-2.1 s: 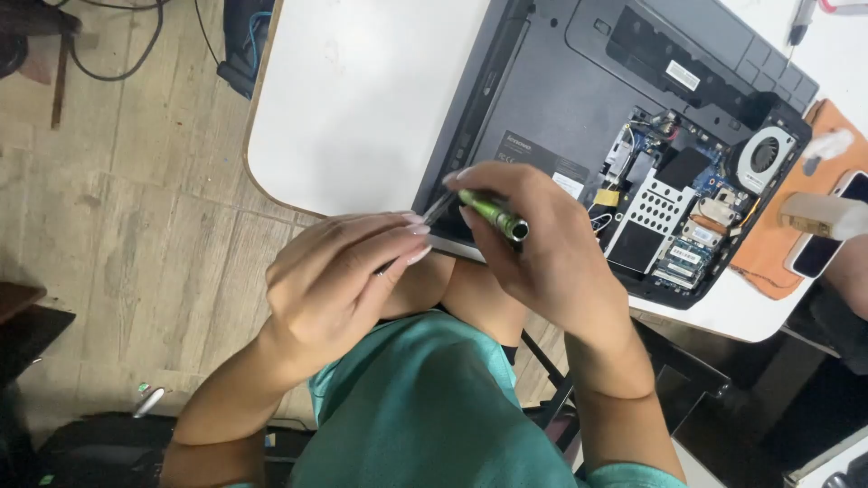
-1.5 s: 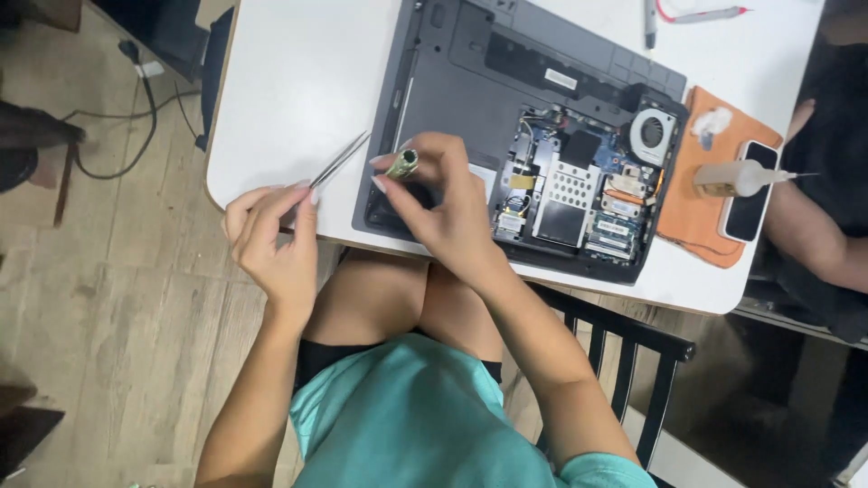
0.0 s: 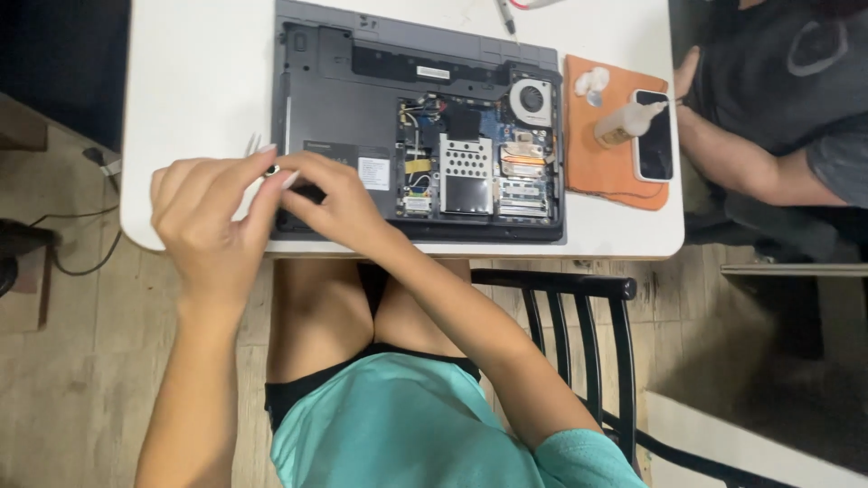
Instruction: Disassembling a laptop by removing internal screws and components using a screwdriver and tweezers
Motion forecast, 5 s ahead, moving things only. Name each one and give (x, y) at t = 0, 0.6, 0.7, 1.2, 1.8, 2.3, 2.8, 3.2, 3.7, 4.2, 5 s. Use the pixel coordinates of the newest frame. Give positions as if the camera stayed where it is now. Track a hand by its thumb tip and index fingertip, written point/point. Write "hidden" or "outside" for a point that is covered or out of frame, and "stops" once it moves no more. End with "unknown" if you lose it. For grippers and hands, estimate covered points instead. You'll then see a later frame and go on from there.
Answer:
green precision screwdriver: (271, 171) (305, 145) (311, 140) (336, 121) (322, 118) stops
metal tweezers: (251, 152) (251, 152) (251, 152) (251, 152) (213, 146) (303, 142) (309, 166) (282, 175) (295, 169) (302, 181) (287, 171)
left hand: (281, 164)/(272, 157) (264, 170)/(270, 158) (269, 173)/(265, 163) (234, 198)/(206, 185) (197, 177)/(195, 173) (210, 179)/(195, 164) (224, 191)/(225, 183) (213, 183)/(222, 181) (216, 182)/(228, 182) (220, 182)/(227, 180) (228, 180)/(225, 179)
right hand: (277, 190)/(270, 165) (280, 191)/(271, 179) (273, 195)/(266, 183) (322, 154)/(330, 146) (256, 179)/(237, 120) (292, 157)/(306, 153) (286, 188)/(307, 181) (265, 202)/(281, 184) (289, 190)/(295, 185) (303, 198)/(299, 174) (292, 194)/(285, 163)

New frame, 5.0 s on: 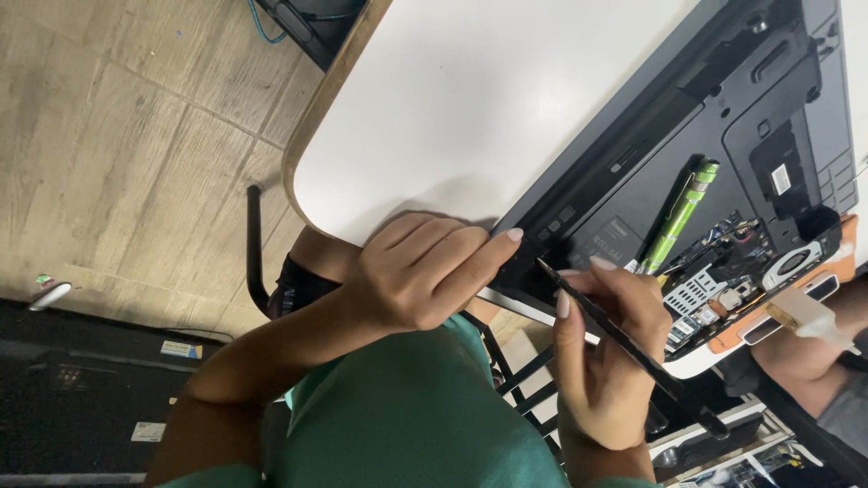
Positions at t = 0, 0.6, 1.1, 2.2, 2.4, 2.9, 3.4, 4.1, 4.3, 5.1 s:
metal tweezers: (628, 344) (636, 341) (627, 347) (633, 345) (647, 344) (639, 343) (639, 343) (637, 350) stops
right hand: (568, 301)/(597, 265) (571, 298)/(578, 286) (566, 299)/(583, 290) (561, 287)/(560, 281) (571, 287)/(571, 281) (569, 292)/(584, 281) (569, 295)/(576, 279) (590, 324)/(596, 310) (601, 340)/(606, 329) (605, 338)/(601, 329)

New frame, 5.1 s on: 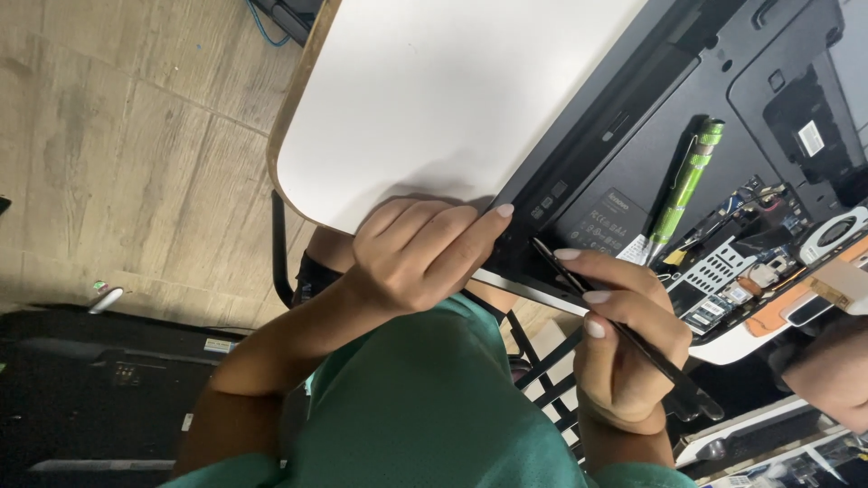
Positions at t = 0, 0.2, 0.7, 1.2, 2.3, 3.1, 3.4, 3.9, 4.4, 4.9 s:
metal tweezers: (625, 328) (618, 333) (626, 330) (626, 324) (618, 325) (632, 317) (629, 323) (634, 319) (636, 304) (639, 309)
right hand: (601, 315)/(600, 307) (594, 318)/(581, 310) (605, 307)/(593, 307) (602, 315)/(611, 299) (584, 305)/(577, 290) (593, 301)/(598, 281) (592, 300)/(614, 285) (584, 289)/(635, 270) (578, 277)/(594, 264) (580, 279)/(617, 275)

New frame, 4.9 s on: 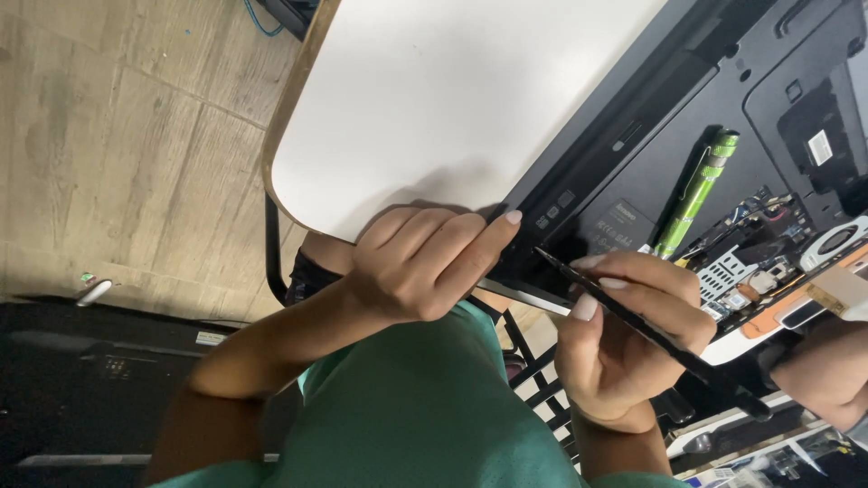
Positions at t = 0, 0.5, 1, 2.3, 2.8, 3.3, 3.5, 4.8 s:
metal tweezers: (648, 331) (646, 335) (633, 346) (676, 370) (567, 388) (562, 390) (568, 398) (652, 351)
left hand: (501, 218)/(515, 215) (502, 221)/(511, 216) (497, 219)/(513, 214) (514, 232)/(523, 239) (590, 295)/(584, 298) (559, 263)/(547, 269) (599, 291)/(584, 296) (570, 366)/(598, 303)
right hand: (587, 296)/(626, 294) (584, 294)/(611, 285) (582, 304)/(595, 291) (627, 353)/(632, 343) (535, 383)/(535, 370) (532, 386)/(533, 377) (538, 393)/(543, 383) (592, 330)/(602, 284)

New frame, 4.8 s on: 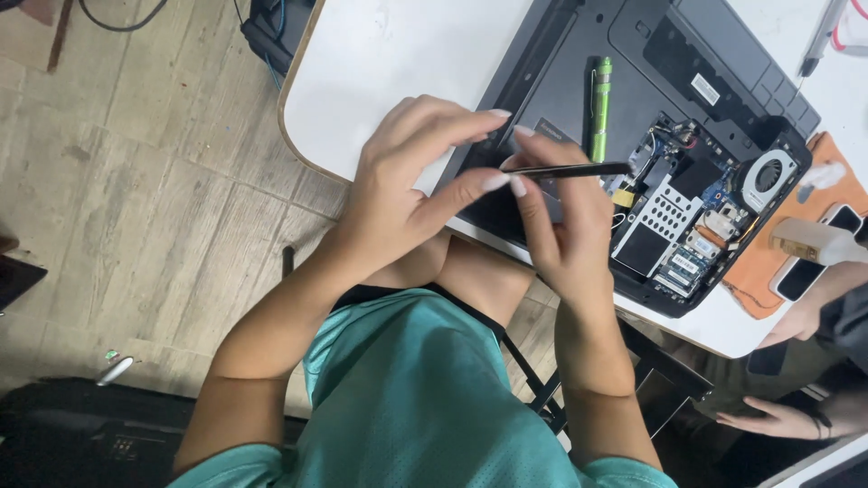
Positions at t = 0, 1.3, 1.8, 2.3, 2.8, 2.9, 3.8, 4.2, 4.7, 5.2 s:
green precision screwdriver: (599, 119) (632, 181) (613, 179) (668, 209) (632, 242) (614, 253) (606, 248) (612, 249) (592, 209) (560, 177)
metal tweezers: (563, 171) (466, 85) (443, 83) (443, 83) (443, 83) (449, 102) (491, 142) (491, 154) (466, 140) (442, 88)
left hand: (493, 170)/(503, 117) (477, 88)/(462, 84) (540, 174)/(534, 163) (497, 136)/(490, 190) (454, 119)/(432, 96) (446, 117)/(429, 112) (501, 158)/(509, 141) (500, 161)/(510, 148) (482, 147)/(481, 128) (436, 112)/(434, 101)
right hand: (522, 177)/(519, 134) (603, 174)/(605, 166) (594, 177)/(578, 166) (657, 208)/(652, 198) (622, 232)/(608, 221) (605, 243)/(592, 233) (594, 237)/(585, 226) (599, 237)/(590, 224) (560, 195)/(568, 184) (516, 165)/(528, 153)

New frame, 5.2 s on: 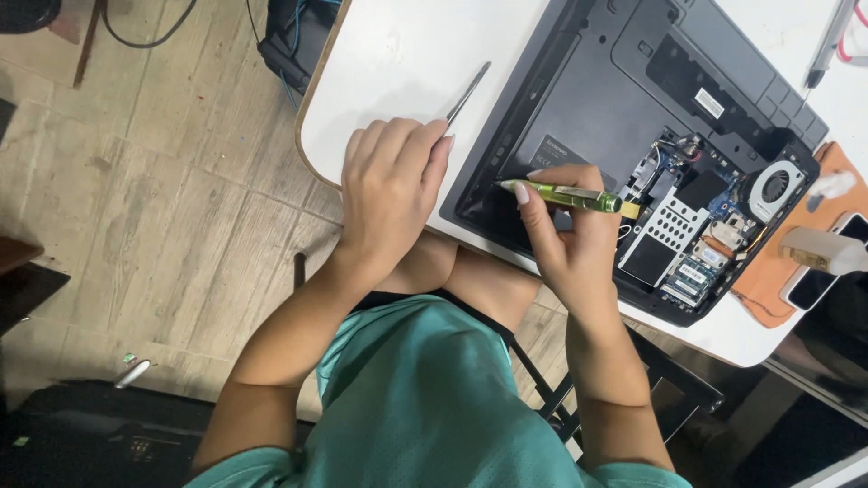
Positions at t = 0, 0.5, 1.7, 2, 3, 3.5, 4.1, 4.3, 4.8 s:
green precision screwdriver: (567, 197) (555, 188) (567, 205) (543, 200) (512, 136) (585, 296) (578, 291) (521, 202) (495, 150)
left hand: (447, 135)/(446, 125) (445, 132)/(448, 124) (570, 212)/(589, 187) (590, 228)/(573, 185) (520, 136)/(512, 125) (613, 305)/(595, 278) (593, 319)/(601, 307) (535, 213)/(533, 214) (514, 152)/(499, 130)
right hand: (524, 186)/(536, 173) (511, 182)/(520, 168) (546, 202)/(536, 172) (512, 191)/(534, 187) (538, 281)/(546, 258) (501, 320)/(520, 293) (565, 333)/(572, 317) (585, 336)/(585, 317) (703, 340)/(687, 327)

